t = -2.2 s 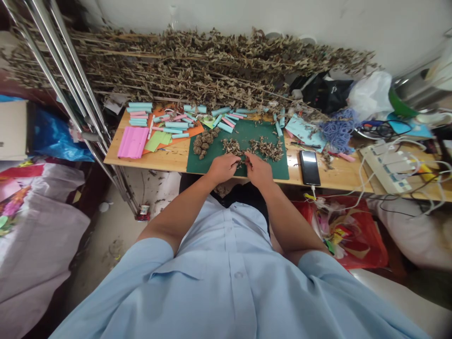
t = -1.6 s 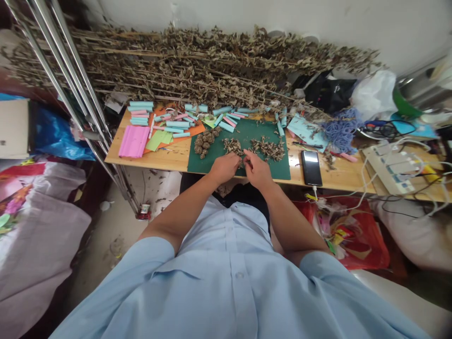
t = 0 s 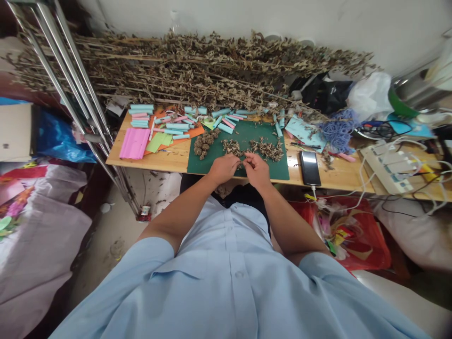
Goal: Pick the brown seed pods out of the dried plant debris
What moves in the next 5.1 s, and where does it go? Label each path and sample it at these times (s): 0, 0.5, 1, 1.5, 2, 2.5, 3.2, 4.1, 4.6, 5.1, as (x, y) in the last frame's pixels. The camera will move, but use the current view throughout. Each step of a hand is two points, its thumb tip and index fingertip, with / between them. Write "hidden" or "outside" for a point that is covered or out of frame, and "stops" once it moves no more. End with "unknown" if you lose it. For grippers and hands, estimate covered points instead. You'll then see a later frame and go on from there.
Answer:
left hand: (238, 163)/(240, 164) (240, 165)/(240, 162) (237, 163)/(238, 164) (238, 163)/(239, 164) (237, 163)/(238, 163) (236, 161)/(239, 160) (232, 158)/(235, 150) (230, 155)/(233, 149) stops
right hand: (245, 162)/(245, 154) (244, 161)/(245, 154) (245, 160)/(247, 154) (248, 160)/(250, 155) (240, 184)/(237, 181) (251, 166)/(249, 161) (259, 160)/(255, 151) (245, 165)/(244, 154) (233, 167)/(241, 148) (242, 162)/(244, 151)

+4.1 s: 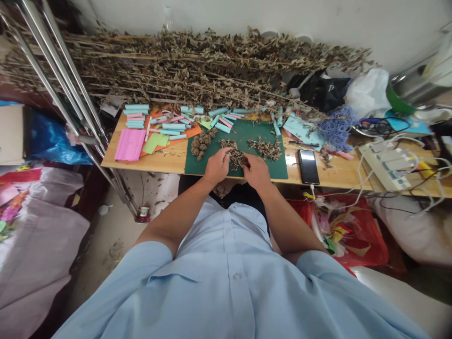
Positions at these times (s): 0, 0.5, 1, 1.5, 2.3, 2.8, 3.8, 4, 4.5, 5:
right hand: (243, 165)/(242, 154) (231, 167)/(239, 148) (240, 162)/(242, 150) (242, 164)/(238, 160) (238, 145)/(235, 143) (232, 147)/(228, 145) (231, 144)/(230, 143) (231, 144)/(229, 142) (230, 147)/(229, 143) (234, 146)/(232, 147)

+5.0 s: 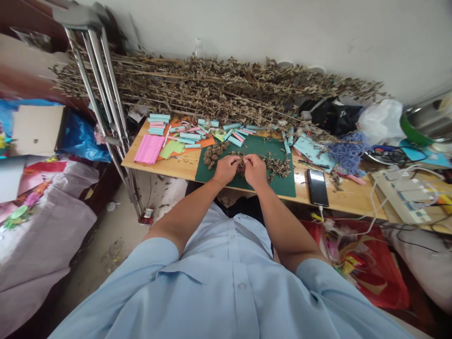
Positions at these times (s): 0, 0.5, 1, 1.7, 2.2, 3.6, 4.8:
right hand: (246, 159)/(243, 159) (246, 158)/(243, 155) (245, 161)/(242, 159) (246, 159)/(245, 158) (251, 157)/(250, 155) (248, 158)/(248, 152) (246, 159)/(246, 153)

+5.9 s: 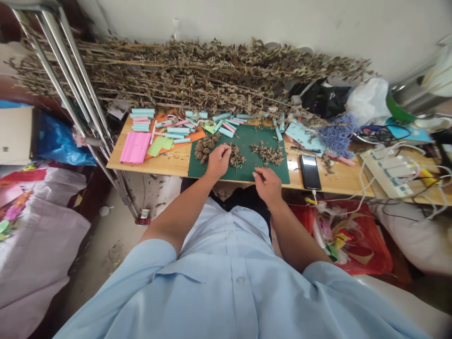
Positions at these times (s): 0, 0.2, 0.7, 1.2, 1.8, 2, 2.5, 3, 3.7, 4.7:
right hand: (254, 174)/(252, 169) (238, 173)/(243, 159) (241, 160)/(238, 159) (238, 152)/(233, 150) (237, 152)/(234, 149) (236, 153)/(234, 152) (235, 153)/(233, 151) (234, 154)/(232, 149) (234, 152)/(235, 152) (236, 156)/(231, 152)

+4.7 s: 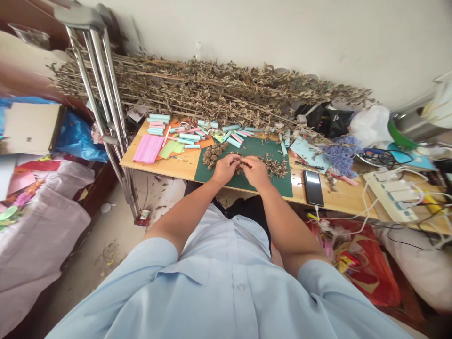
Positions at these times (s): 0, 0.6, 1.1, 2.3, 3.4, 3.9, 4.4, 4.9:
left hand: (238, 162)/(241, 158) (238, 163)/(241, 164) (236, 161)/(239, 162) (238, 161)/(240, 162) (235, 159)/(240, 157) (236, 159)/(239, 159) (237, 162)/(239, 157) (241, 170)/(244, 170)
right hand: (242, 164)/(237, 161) (241, 162)/(241, 162) (245, 159)/(247, 158) (245, 158)/(245, 157) (247, 172)/(241, 168) (278, 176)/(279, 171) (269, 178)/(269, 169) (268, 177)/(267, 170)

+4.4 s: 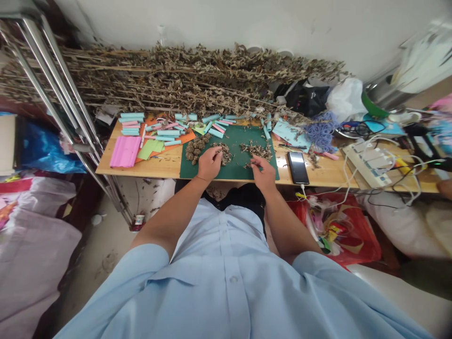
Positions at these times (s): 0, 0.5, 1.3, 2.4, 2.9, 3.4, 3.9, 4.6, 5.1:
left hand: (220, 153)/(222, 149) (226, 162)/(229, 161) (225, 162)/(228, 161) (226, 163)/(229, 163) (226, 163)/(229, 162) (228, 164)/(231, 164) (225, 162)/(228, 161) stops
right hand: (254, 165)/(253, 156) (253, 164)/(252, 158) (246, 156)/(243, 150) (262, 165)/(255, 160) (245, 155)/(242, 151) (248, 157)/(249, 149) (227, 161)/(230, 154) (230, 157)/(232, 150) (226, 160)/(230, 152)

